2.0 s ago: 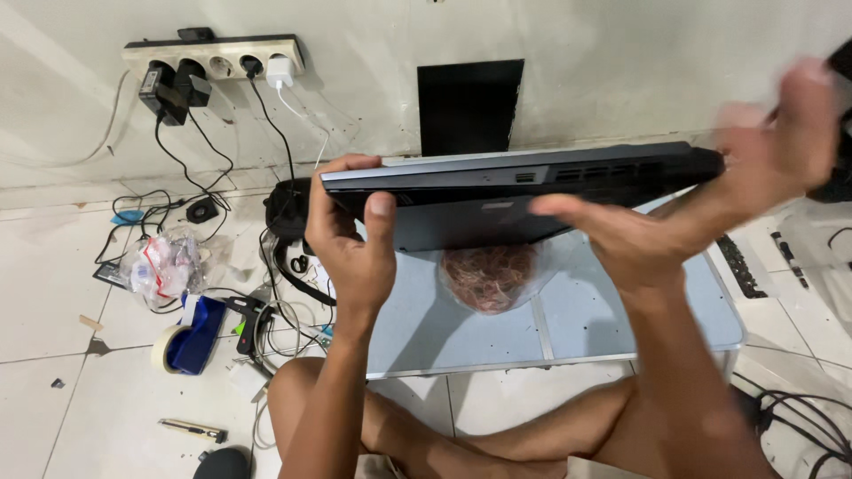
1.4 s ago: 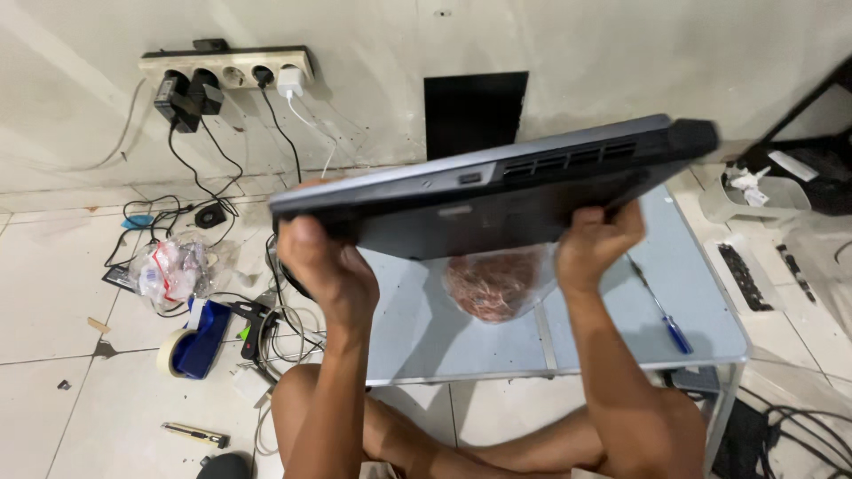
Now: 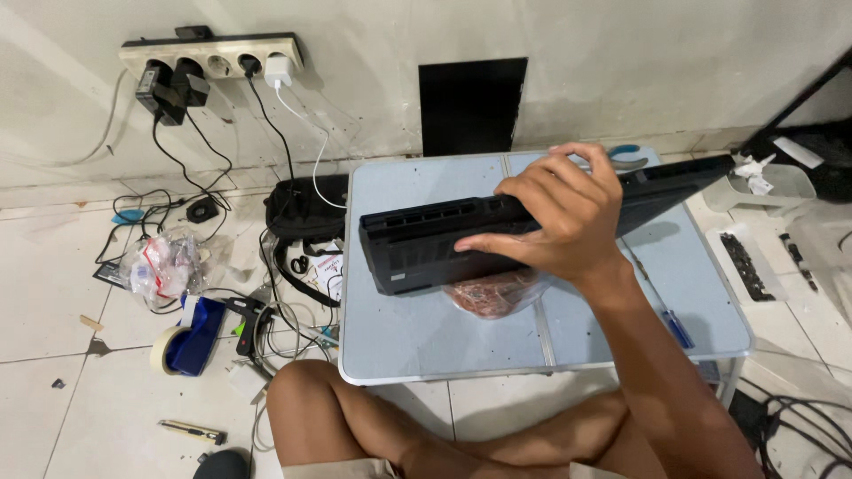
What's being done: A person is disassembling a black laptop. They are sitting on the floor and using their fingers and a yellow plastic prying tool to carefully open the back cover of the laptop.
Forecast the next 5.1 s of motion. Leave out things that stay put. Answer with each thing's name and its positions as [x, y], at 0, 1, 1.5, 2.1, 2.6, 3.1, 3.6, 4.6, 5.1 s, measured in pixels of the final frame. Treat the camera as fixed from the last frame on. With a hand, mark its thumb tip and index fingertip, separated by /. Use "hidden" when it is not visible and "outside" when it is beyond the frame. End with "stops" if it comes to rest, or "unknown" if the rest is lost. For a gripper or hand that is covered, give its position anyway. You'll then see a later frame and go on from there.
black laptop: [513, 233] [501, 228] [494, 230] [494, 292] [487, 311] [495, 306] [506, 286] [469, 268] [461, 264]
left hand: outside/[226, 425] [354, 215]/[319, 202] [330, 218]/[292, 211] [320, 321]/[271, 306] [318, 348]/[274, 319] [325, 352]/[280, 315] [339, 306]/[296, 297] [374, 263]/[313, 269] [364, 260]/[307, 272]
right hand: [448, 251]/[510, 207] [732, 180]/[680, 182] [660, 210]/[684, 187] [649, 328]/[733, 309] [636, 364]/[719, 345] [650, 352]/[726, 335] [666, 300]/[738, 282] [327, 260]/[336, 271] [318, 263]/[342, 274]

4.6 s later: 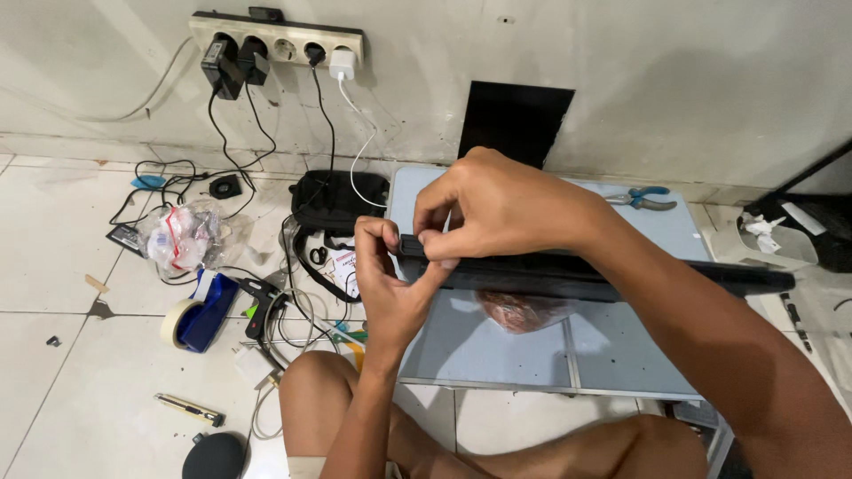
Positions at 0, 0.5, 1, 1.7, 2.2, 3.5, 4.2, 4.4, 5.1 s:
black laptop: [559, 274] [547, 271] [550, 266] [551, 264] [549, 261] [572, 251] [571, 251] [563, 248] [575, 259]
left hand: [455, 258]/[393, 256] [442, 255]/[386, 258] [440, 256]/[386, 255] [433, 244]/[388, 250] [435, 243]/[389, 249] [434, 226]/[390, 237] [443, 252]/[397, 241] [439, 259]/[398, 253] [462, 263]/[407, 263]
right hand: [427, 247]/[433, 259] [410, 249]/[430, 264] [409, 253]/[439, 258] [405, 241]/[406, 253] [405, 242]/[414, 252] [727, 202]/[744, 189] [753, 250]/[721, 234] [748, 249]/[722, 236] [781, 272]/[737, 254]

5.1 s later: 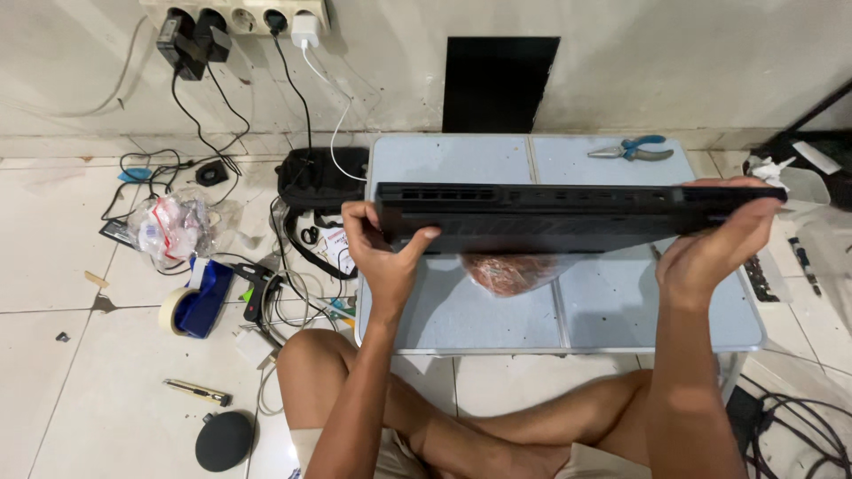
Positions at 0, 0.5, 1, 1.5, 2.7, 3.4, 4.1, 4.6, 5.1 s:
black laptop: [552, 217] [559, 273] [536, 273] [523, 294] [510, 287] [514, 258] [565, 221] [530, 220] [515, 208]
left hand: [435, 231]/[379, 235] [526, 354]/[458, 314] [552, 303]/[545, 311] [529, 359]/[535, 359] [470, 340]/[487, 366] [498, 329]/[436, 263] [402, 242]/[388, 241] [394, 242]/[376, 224] [384, 204]/[321, 172]
right hand: [774, 214]/[730, 199] [766, 242]/[704, 218] [646, 234]/[618, 228] [617, 236]/[595, 238] [618, 256]/[594, 254] [669, 213]/[628, 215] outside/[810, 181] [767, 179]/[706, 185] [737, 186]/[694, 183]

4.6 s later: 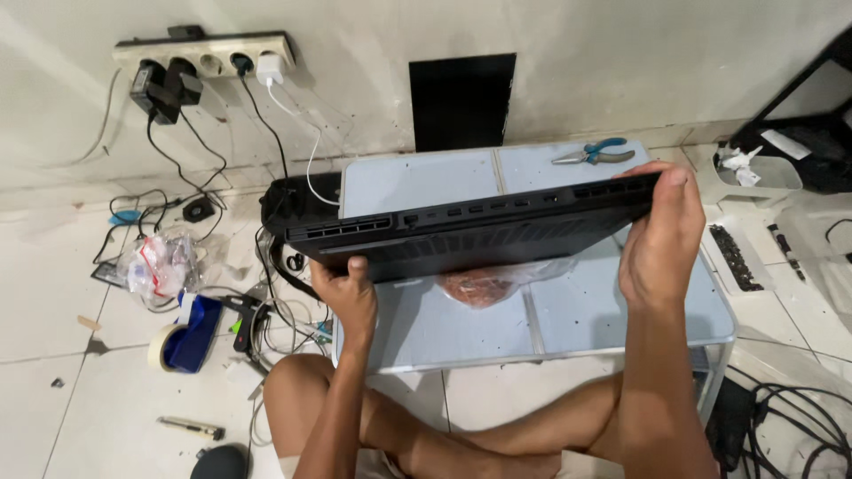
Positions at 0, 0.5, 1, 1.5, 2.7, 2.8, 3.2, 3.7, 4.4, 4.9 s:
black laptop: [479, 232] [460, 222] [442, 230] [459, 238] [443, 260] [443, 260] [442, 262] [444, 258] [447, 258] [439, 258]
left hand: [356, 262]/[342, 247] [340, 228]/[278, 203] [317, 229]/[256, 201] [342, 239]/[248, 215] [591, 303]/[534, 275] [583, 304]/[524, 280] [584, 310]/[520, 284] [582, 305]/[521, 278] [590, 312]/[510, 286] [586, 316]/[510, 284]
right hand: [684, 176]/[638, 185] [657, 185]/[625, 185] [613, 202]/[595, 191] [625, 236]/[666, 218] [587, 302]/[651, 291] [587, 307]/[650, 294] [583, 311]/[642, 293] [583, 311]/[646, 287] [622, 271]/[606, 277] [584, 288]/[591, 288]

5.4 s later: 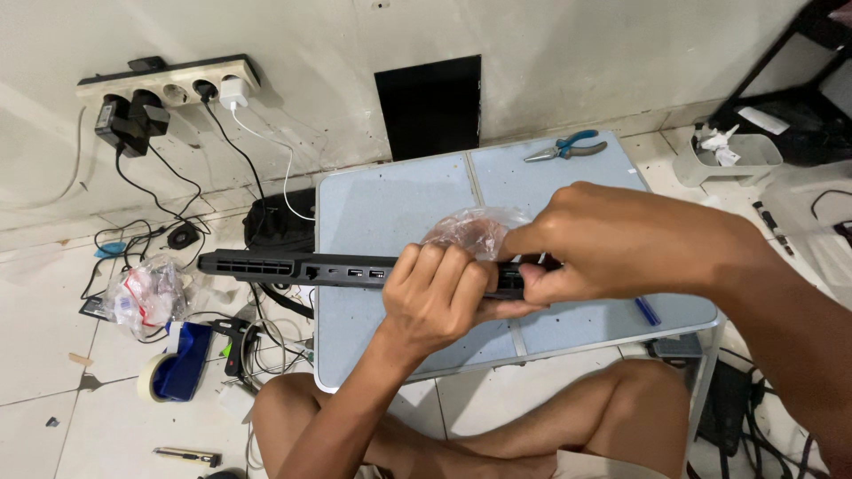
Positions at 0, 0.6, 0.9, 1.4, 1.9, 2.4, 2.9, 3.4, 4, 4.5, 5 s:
black laptop: [393, 273] [400, 263] [399, 257] [398, 254] [400, 256] [415, 244] [419, 236] [424, 234] [421, 225] [414, 218] [417, 213]
left hand: [536, 319]/[470, 293] [551, 297]/[470, 276] [549, 292]/[469, 263] [564, 276]/[502, 242] [608, 282]/[537, 252] [613, 271]/[528, 253] [614, 269]/[529, 244] [614, 260]/[530, 240] [596, 276]/[514, 247] [573, 298]/[492, 254] [465, 281]/[454, 261]
right hand: [533, 297]/[555, 291] [591, 248]/[561, 252] [588, 263]/[565, 264] [595, 247]/[566, 251] [588, 246]/[571, 256] [565, 235]/[573, 247] [615, 246]/[594, 246] [627, 237]/[594, 243] [613, 254]/[586, 257] [583, 253]/[505, 258] [513, 290]/[465, 264]

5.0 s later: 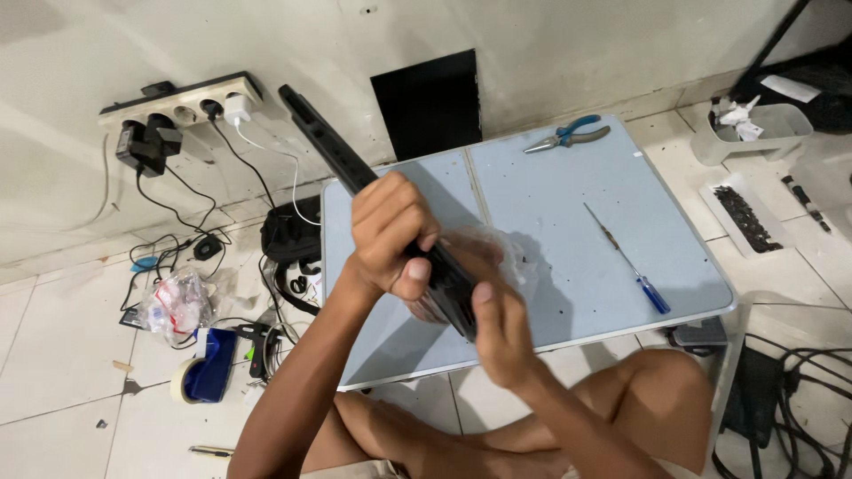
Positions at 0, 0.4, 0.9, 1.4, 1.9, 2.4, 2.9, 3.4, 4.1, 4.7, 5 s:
left hand: [429, 276]/[429, 258] [420, 273]/[427, 257] [431, 271]/[437, 251] [504, 292]/[454, 251] [492, 292]/[454, 258] [496, 291]/[466, 260] [485, 298]/[460, 266] [470, 307]/[451, 273] [464, 309]/[448, 274] [428, 306]/[435, 275] [436, 303]/[438, 272]
right hand: [486, 283]/[442, 260] [466, 287]/[446, 269] [477, 275]/[462, 270] [492, 269]/[479, 266] [484, 273]/[474, 276] [486, 273]/[490, 284] [482, 274]/[471, 277] [474, 300]/[455, 278] [456, 316]/[483, 308] [470, 336]/[468, 315] [485, 340]/[493, 304]

